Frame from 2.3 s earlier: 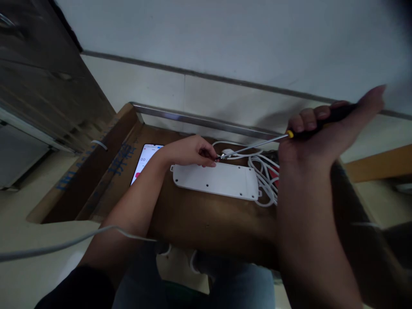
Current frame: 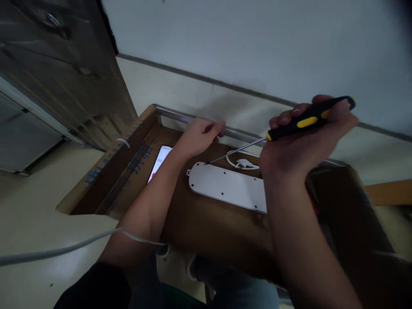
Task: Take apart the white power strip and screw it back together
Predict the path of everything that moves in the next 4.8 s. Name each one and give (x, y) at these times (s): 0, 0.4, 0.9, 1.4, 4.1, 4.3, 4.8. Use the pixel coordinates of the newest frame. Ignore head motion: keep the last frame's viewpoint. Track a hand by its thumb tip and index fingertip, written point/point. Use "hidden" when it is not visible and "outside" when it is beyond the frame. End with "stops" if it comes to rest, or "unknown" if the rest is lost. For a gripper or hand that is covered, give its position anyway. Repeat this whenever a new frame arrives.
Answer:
black and yellow screwdriver: (278, 133) (260, 130) (252, 130) (227, 99) (231, 117) (225, 118) (227, 116)
left hand: (225, 122)/(220, 139) (225, 116)/(220, 136) (229, 113)/(224, 136) (223, 101)/(225, 120) (224, 124)/(215, 126) (219, 110)/(219, 129) (225, 114)/(223, 134)
right hand: (351, 97)/(314, 103) (324, 93)/(294, 97) (304, 92)/(281, 99) (214, 84)/(237, 76) (215, 98)/(252, 100) (239, 92)/(220, 81) (239, 91)/(226, 64)

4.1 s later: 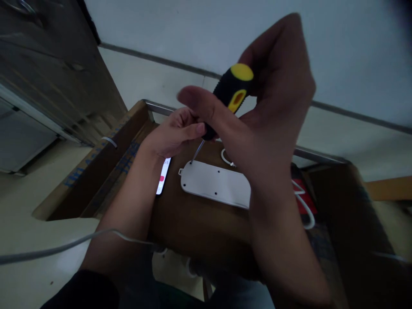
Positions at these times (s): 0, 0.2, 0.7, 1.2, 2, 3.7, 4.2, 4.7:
black and yellow screwdriver: (219, 112) (212, 113) (213, 111) (216, 113) (214, 113) (207, 125) (213, 122) (249, 182)
left hand: (214, 120)/(205, 122) (208, 104)/(209, 126) (212, 109)/(213, 131) (215, 116)/(216, 133) (210, 119)/(215, 129) (196, 184)/(200, 170) (197, 185)/(196, 170) (200, 186)/(199, 167)
right hand: (190, 88)/(237, 90) (219, 81)/(199, 68) (219, 79)/(206, 47) (223, 93)/(211, 62) (188, 96)/(239, 95) (196, 82)/(242, 107) (202, 55)/(241, 82) (301, 110)/(282, 136)

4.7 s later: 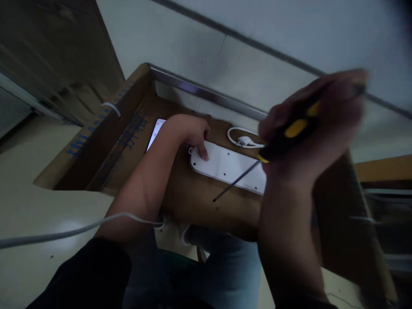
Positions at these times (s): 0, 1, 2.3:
black and yellow screwdriver: (274, 149) (284, 147) (268, 132)
left hand: (208, 161)/(205, 145) (209, 160)/(203, 146) (218, 141)/(203, 143)
right hand: (369, 54)/(321, 97) (358, 82)/(317, 107) (345, 94)/(303, 110)

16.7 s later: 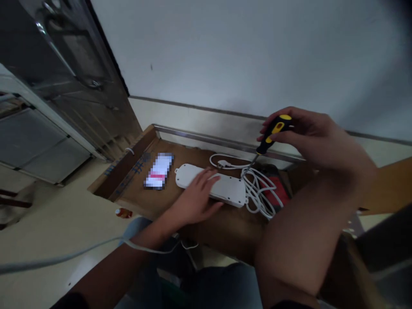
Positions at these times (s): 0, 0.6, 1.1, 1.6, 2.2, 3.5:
black and yellow screwdriver: (265, 144) (264, 146) (272, 155) (271, 148) (267, 146) (273, 144)
left hand: (221, 199)/(221, 176) (251, 172)/(252, 174) (249, 176)/(252, 180) (246, 173)/(252, 174) (250, 173)/(245, 174) (249, 172)/(251, 171)
right hand: (265, 134)/(264, 127) (266, 114)/(275, 125) (268, 123)/(282, 131) (257, 128)/(288, 134) (253, 128)/(280, 128) (253, 132)/(272, 120)

